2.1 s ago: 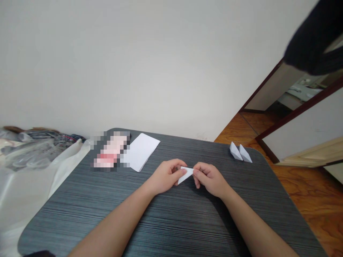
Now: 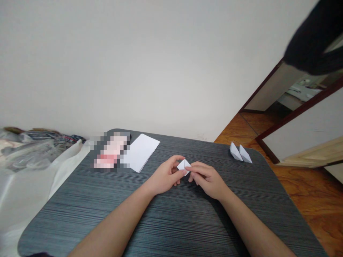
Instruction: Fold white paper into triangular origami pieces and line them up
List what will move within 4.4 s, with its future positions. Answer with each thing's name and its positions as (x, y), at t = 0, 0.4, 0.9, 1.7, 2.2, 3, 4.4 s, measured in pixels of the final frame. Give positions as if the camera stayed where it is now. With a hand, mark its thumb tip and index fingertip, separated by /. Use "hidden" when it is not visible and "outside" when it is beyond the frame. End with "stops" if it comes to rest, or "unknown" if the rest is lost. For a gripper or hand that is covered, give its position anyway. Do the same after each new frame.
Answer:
white origami paper boat: (184, 166) (184, 171) (185, 171) (186, 176) (188, 180) (185, 181) (185, 164)
left hand: (186, 171)/(186, 161) (186, 175)/(187, 173) (187, 174)/(187, 179) (190, 178)/(186, 186) (187, 174)/(187, 186) (187, 173)/(183, 183) (175, 158)/(175, 160)
right hand: (193, 174)/(185, 171) (190, 174)/(190, 175) (191, 173)/(191, 181) (189, 174)/(188, 178) (190, 173)/(190, 179) (188, 175)/(189, 180) (198, 166)/(196, 167)

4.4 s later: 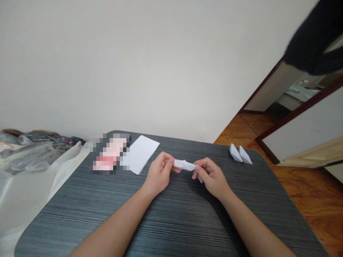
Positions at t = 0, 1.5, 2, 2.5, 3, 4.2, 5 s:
white origami paper boat: (184, 165) (187, 170) (187, 172) (187, 174) (187, 173) (191, 169) (188, 173)
left hand: (174, 159)/(174, 162) (184, 169)/(183, 173) (187, 176)/(187, 176) (186, 178)/(186, 185) (186, 178)/(185, 186) (184, 170)/(186, 180) (184, 173)/(186, 178)
right hand: (198, 167)/(196, 168) (192, 173)/(192, 179) (191, 175)/(192, 183) (190, 176)/(191, 184) (190, 176)/(189, 183) (194, 170)/(193, 177) (193, 173)/(192, 179)

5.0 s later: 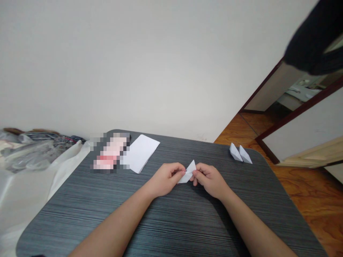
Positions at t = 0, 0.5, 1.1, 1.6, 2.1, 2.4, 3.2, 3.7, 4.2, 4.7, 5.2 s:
white origami paper boat: (188, 173) (188, 174) (186, 170) (185, 170) (184, 169) (183, 170) (184, 170) (184, 171) (184, 171) (185, 166) (188, 173)
left hand: (184, 172)/(186, 177) (185, 175)/(187, 180) (182, 171)/(185, 174) (183, 174)/(186, 176) (182, 173)/(185, 176) (183, 173)/(185, 179) (185, 174)/(186, 179) (186, 176)/(185, 179) (185, 175)/(186, 178) (181, 166)/(186, 169) (182, 174)/(189, 175)
right hand: (193, 172)/(192, 178) (192, 173)/(193, 180) (192, 173)/(190, 174) (193, 172)/(191, 173) (193, 171)/(189, 173) (193, 171)/(189, 174) (192, 171)/(188, 174) (191, 173)/(187, 175) (191, 173)/(187, 176) (197, 168)/(193, 168) (195, 172)/(189, 171)

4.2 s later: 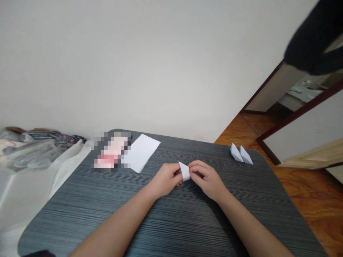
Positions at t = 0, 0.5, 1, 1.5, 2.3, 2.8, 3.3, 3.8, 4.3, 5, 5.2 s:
white origami paper boat: (184, 171) (185, 166) (188, 174) (220, 147) (230, 149) stops
white paper sheet: (142, 153) (142, 153) (142, 153) (142, 153) (142, 153) (142, 153) (141, 148) (141, 150) (139, 150) (178, 156) (182, 159)
left hand: (186, 175)/(186, 178) (181, 167)/(186, 169) (182, 174)/(190, 175) (181, 168)/(186, 165) (181, 168)/(185, 168) (175, 162)/(179, 159) (156, 154)/(152, 146) (153, 153)/(149, 152) (147, 149)/(146, 152) (164, 152)/(165, 153) (168, 153)/(170, 156)
right hand: (191, 173)/(188, 176) (198, 168)/(193, 168) (196, 172)/(189, 171) (223, 155)/(222, 154) (228, 155)/(231, 155) (223, 154)/(227, 156) (196, 174)/(195, 155) unknown

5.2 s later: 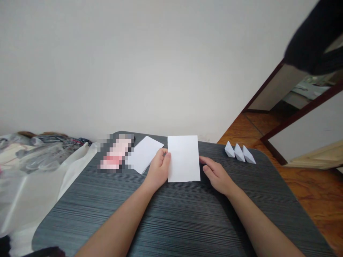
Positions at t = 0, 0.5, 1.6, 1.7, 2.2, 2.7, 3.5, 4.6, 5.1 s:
white paper sheet: (184, 158) (189, 166) (191, 176) (191, 176) (189, 172) (193, 167) (192, 166) (196, 184) (198, 193)
left hand: (170, 153)/(172, 156) (177, 159)/(178, 159) (180, 166)/(185, 168) (182, 166)/(185, 167) (181, 164)/(187, 162) (183, 165)/(186, 164) (182, 164)/(181, 171) (186, 175)/(179, 182) (187, 182)/(178, 188)
right hand: (203, 166)/(196, 157) (201, 166)/(199, 166) (204, 167)/(198, 166) (204, 168)/(198, 167) (198, 171)/(197, 161) (202, 166)/(202, 158) (201, 167)/(201, 159) (198, 178)/(191, 173) (193, 180)/(194, 181)

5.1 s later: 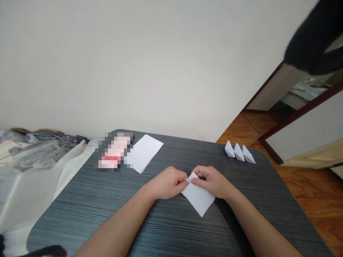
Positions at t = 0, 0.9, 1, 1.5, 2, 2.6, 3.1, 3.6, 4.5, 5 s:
white paper sheet: (198, 195) (199, 198) (199, 198) (198, 193) (197, 179) (194, 176) (192, 173) (190, 169) (187, 163) (191, 169)
left hand: (187, 183)/(178, 189) (189, 183)/(183, 189) (189, 182)/(184, 188) (188, 179)/(185, 187) (190, 176)/(186, 185) (186, 170)/(180, 182) (185, 168)/(179, 179) (183, 165)/(178, 176) (182, 164)/(181, 172) (185, 167)/(183, 176)
right hand: (193, 181)/(194, 182) (195, 174)/(195, 183) (195, 174)/(195, 183) (196, 177)/(199, 185) (202, 165)/(199, 171) (200, 168)/(196, 174) (198, 170)/(197, 177) (198, 171)/(196, 178) (196, 173)/(195, 180) (198, 170)/(195, 179)

